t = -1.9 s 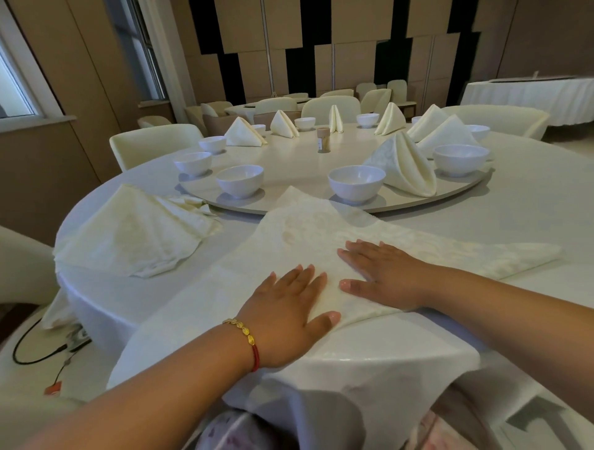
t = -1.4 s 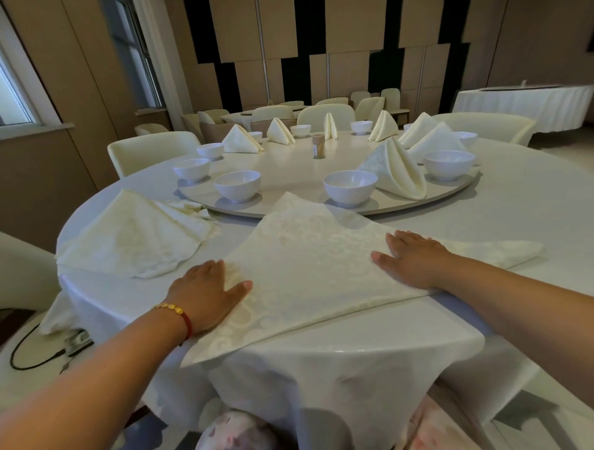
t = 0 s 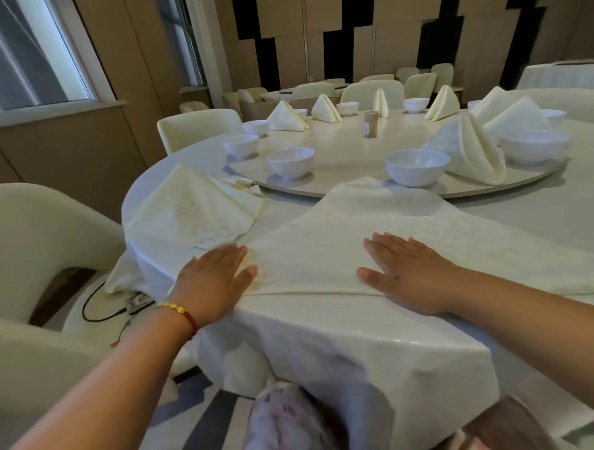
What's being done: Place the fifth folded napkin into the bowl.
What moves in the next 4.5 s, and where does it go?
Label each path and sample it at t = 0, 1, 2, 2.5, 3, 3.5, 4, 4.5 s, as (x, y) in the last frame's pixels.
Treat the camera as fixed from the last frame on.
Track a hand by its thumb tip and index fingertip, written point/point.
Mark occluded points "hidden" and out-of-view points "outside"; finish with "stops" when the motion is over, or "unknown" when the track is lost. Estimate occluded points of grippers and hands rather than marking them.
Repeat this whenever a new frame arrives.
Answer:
cream cloth napkin: (357, 246) (370, 237) (370, 273) (381, 274) (381, 276) (383, 265) (390, 262) (402, 264)
left hand: (258, 266)/(246, 246) (198, 202)/(210, 191) (311, 210)/(294, 211) (325, 211)/(307, 213) (327, 208)/(306, 200) (326, 208)/(312, 211) (326, 199)/(317, 202) (348, 241)/(331, 223)
right hand: (360, 270)/(365, 237) (292, 267)/(307, 278) (341, 234)/(333, 233) (346, 238)/(337, 249) (345, 235)/(344, 259) (328, 287)/(305, 260) (364, 331)/(321, 301) (394, 351)/(338, 307)

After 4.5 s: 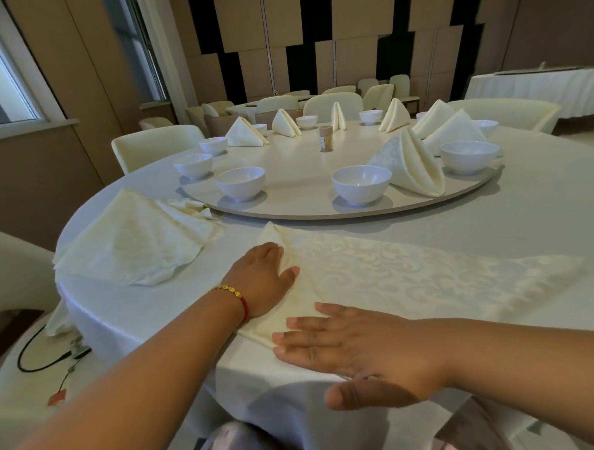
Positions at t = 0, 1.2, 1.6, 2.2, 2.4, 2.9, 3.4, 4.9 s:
cream cloth napkin: (343, 288) (355, 293) (355, 294) (333, 293) (322, 300) (322, 301) (318, 302) (309, 290)
left hand: (294, 265)/(280, 245) (302, 268)/(282, 240) (304, 269)/(281, 241) (303, 270)/(280, 240) (303, 268)/(281, 238) (298, 265)/(282, 239) (289, 249)/(296, 238) (271, 261)/(242, 260)
right hand: (322, 395)/(274, 344) (490, 266)/(511, 265) (551, 267)/(541, 258) (338, 207)/(339, 200) (314, 228)/(314, 220) (309, 233)/(303, 234) (298, 232)/(299, 235) (313, 248)/(331, 240)

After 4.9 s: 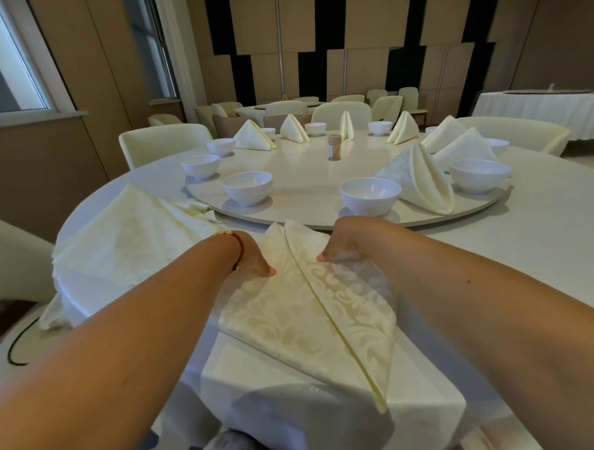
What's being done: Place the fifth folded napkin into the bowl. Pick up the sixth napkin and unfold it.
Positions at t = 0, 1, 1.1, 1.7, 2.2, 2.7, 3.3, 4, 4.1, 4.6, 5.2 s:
cream cloth napkin: (311, 302) (328, 261) (331, 302) (314, 244) (320, 168) (329, 334) (323, 314) (328, 316) (330, 316) (333, 319) (334, 318)
left hand: (274, 270)/(244, 267) (295, 257)/(268, 263) (303, 310)/(271, 313) (287, 233)/(266, 227) (286, 161)/(264, 159) (300, 353)/(272, 353) (298, 321)/(273, 319) (312, 316)/(322, 283) (312, 315)/(327, 283) (318, 321)/(331, 288) (321, 323)/(334, 292)
right hand: (317, 259)/(336, 251) (359, 258)/(383, 266) (364, 298)/(395, 308) (342, 227)/(366, 234) (355, 161)/(378, 161) (366, 338)/(398, 340) (353, 304)/(381, 307) (356, 301)/(325, 286) (355, 303)/(325, 286) (295, 265)/(297, 261) (307, 251)/(318, 257)

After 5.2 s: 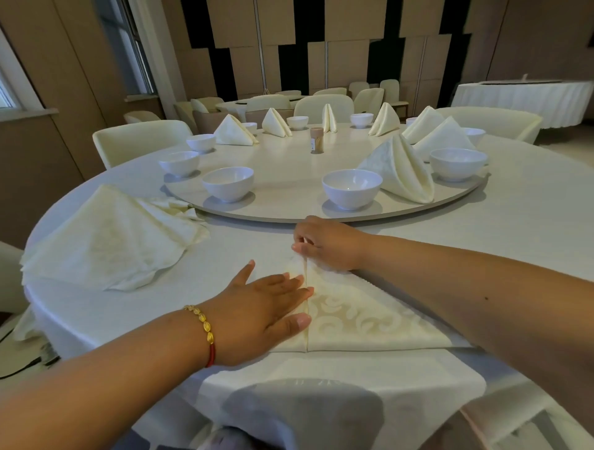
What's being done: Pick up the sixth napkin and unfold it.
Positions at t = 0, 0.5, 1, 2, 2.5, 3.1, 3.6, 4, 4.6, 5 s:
cream cloth napkin: (320, 311) (321, 316) (320, 311) (307, 328) (302, 324) (293, 262) (290, 268) stops
left hand: (305, 316)/(319, 285) (308, 299)/(316, 283) (334, 323)/(321, 277) (296, 348)/(309, 294) (280, 385)/(312, 326) (267, 248)/(276, 272) (251, 251)/(252, 270) (253, 258)/(246, 255) (301, 278)/(278, 242) (301, 282)/(281, 243)
right hand: (290, 245)/(302, 251) (302, 252)/(321, 259) (345, 255)/(352, 250) (322, 311)/(308, 271) (324, 312)/(308, 272) (328, 283)/(328, 279) (316, 248)/(334, 261) (315, 249)/(327, 259) (313, 250)/(324, 259) (293, 213)/(297, 230)

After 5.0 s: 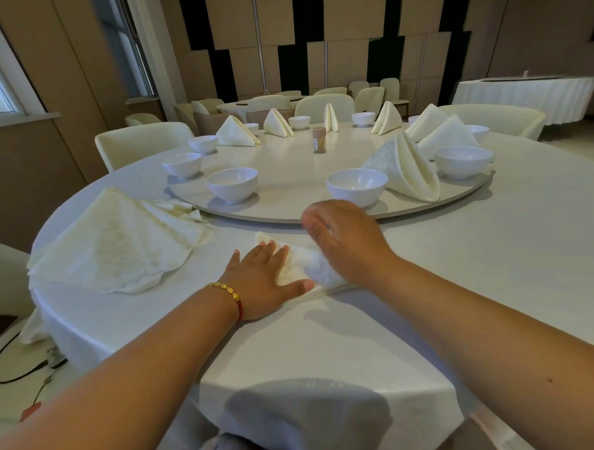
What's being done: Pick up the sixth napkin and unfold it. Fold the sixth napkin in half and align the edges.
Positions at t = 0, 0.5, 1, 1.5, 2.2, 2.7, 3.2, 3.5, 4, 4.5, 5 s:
cream cloth napkin: (297, 267) (281, 274) (287, 274) (302, 270) (286, 267) (289, 258) (340, 191) (325, 170) (316, 163) (337, 173) (348, 163)
round turntable: (319, 168) (319, 168) (319, 168) (319, 168) (319, 168) (319, 168) (319, 161) (311, 152) (304, 154) (322, 153) (334, 153)
left hand: (308, 283)/(287, 243) (273, 255)/(268, 234) (282, 263)/(281, 238) (287, 287)/(279, 245) (278, 319)/(279, 295) (281, 242)/(275, 259) (260, 209)/(255, 213) (275, 212)/(267, 218) (298, 224)/(297, 216) (326, 195)/(315, 221) (352, 175)/(359, 189)
right hand: (300, 214)/(304, 230) (285, 292)/(284, 258) (281, 295)/(280, 257) (340, 293)/(325, 254) (299, 323)/(292, 270) (287, 271)/(300, 264) (348, 170)/(371, 189) (335, 151)/(346, 166) (328, 142)/(331, 152) (336, 169)/(358, 165) (358, 174)/(349, 187)

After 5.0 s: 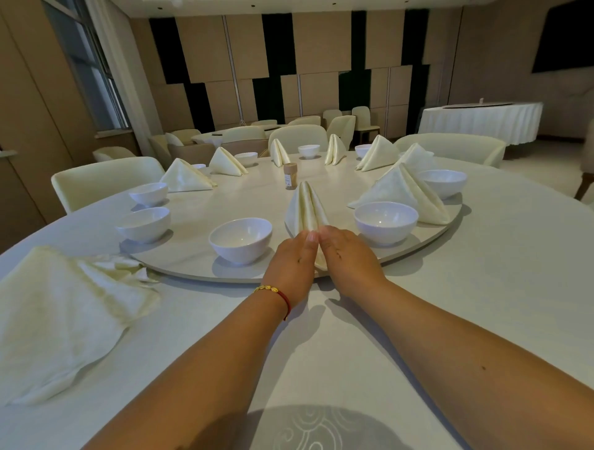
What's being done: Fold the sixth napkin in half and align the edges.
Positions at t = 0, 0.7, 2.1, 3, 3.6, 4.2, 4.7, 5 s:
cream cloth napkin: (306, 218) (390, 216) stops
round turntable: (292, 203) (294, 204) (289, 210) (286, 222) stops
cream cloth napkin: (56, 320) (56, 320) (56, 320) (32, 318) (163, 354) (207, 343) (257, 342) (274, 329)
left hand: (313, 229)/(324, 241) (285, 265)/(269, 297) (264, 287)/(256, 264) (74, 354)/(67, 375) (321, 345)/(340, 371) (130, 370)/(146, 377) (189, 383)/(190, 384) (239, 355)/(211, 356)
right hand: (319, 229)/(313, 237) (331, 223)/(329, 231) (271, 301)/(278, 265) (290, 297)/(306, 267) (351, 270)/(320, 274) (212, 436)/(240, 425) outside/(307, 392) outside

